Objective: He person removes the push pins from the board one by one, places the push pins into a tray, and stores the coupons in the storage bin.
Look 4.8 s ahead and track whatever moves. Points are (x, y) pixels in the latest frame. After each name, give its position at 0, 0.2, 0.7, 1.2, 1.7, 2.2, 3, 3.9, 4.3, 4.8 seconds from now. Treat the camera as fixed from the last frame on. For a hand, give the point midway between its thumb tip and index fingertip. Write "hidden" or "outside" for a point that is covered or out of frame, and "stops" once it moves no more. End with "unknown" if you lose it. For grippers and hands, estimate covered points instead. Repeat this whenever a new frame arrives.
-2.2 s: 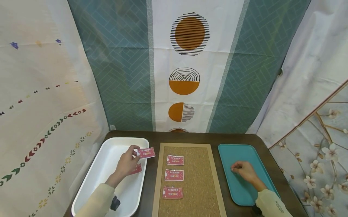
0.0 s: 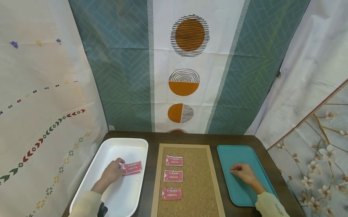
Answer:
left hand: (122, 167) (124, 164) (131, 160) (137, 158) (143, 159) (149, 161) (155, 164) (166, 177) (166, 181) (166, 184)
right hand: (230, 171) (228, 169) (215, 170) (208, 173) (201, 175) (195, 177) (184, 182) (174, 186) (172, 188) (171, 188)

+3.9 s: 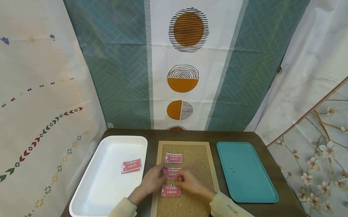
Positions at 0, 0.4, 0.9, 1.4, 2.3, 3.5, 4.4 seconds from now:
left hand: (165, 175) (166, 178) (166, 181) (166, 183) (166, 187) stops

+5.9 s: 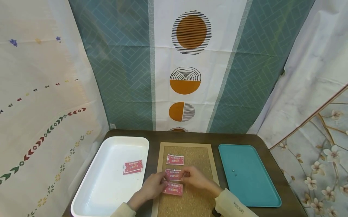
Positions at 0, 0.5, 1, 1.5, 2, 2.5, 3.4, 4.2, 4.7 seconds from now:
pink coupon: (173, 189) (172, 185) (170, 183) (169, 177) (165, 171) (159, 168) (154, 163) (149, 160) (145, 160)
small metal push pin: (182, 178) (185, 176) (189, 175) (193, 174) (195, 173) (199, 172) (206, 170) (210, 169) (214, 169)
left hand: (167, 184) (166, 180) (164, 177) (163, 172) (158, 167) (153, 165) (146, 160) (140, 158) (137, 157)
right hand: (179, 179) (183, 177) (187, 175) (191, 174) (194, 174) (198, 173) (205, 170) (208, 169) (213, 169)

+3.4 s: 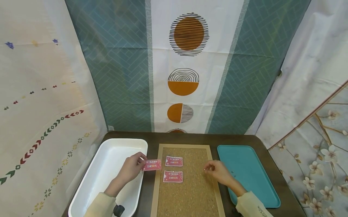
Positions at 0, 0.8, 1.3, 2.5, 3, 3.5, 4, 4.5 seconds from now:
pink coupon: (152, 165) (148, 162) (146, 162) (136, 164) (133, 164) (132, 167) (131, 168) (130, 171)
small metal push pin: (205, 171) (209, 170) (213, 170) (224, 172) (228, 172) (231, 173) stops
left hand: (145, 162) (139, 160) (136, 159) (125, 161) (123, 161) (122, 163) (122, 164) (121, 166)
right hand: (203, 171) (207, 170) (211, 170) (223, 172) (227, 172) (229, 174) stops

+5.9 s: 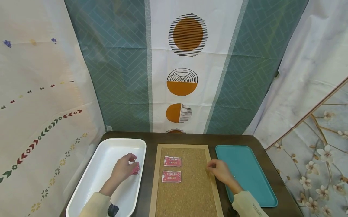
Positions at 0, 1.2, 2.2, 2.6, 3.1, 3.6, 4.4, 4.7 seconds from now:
left hand: (135, 162) (145, 162) (154, 164) (158, 163) (163, 163) (164, 165) (166, 170) (166, 170)
right hand: (206, 168) (195, 170) (188, 172) (185, 170) (181, 170) (179, 171) (173, 173) (171, 172)

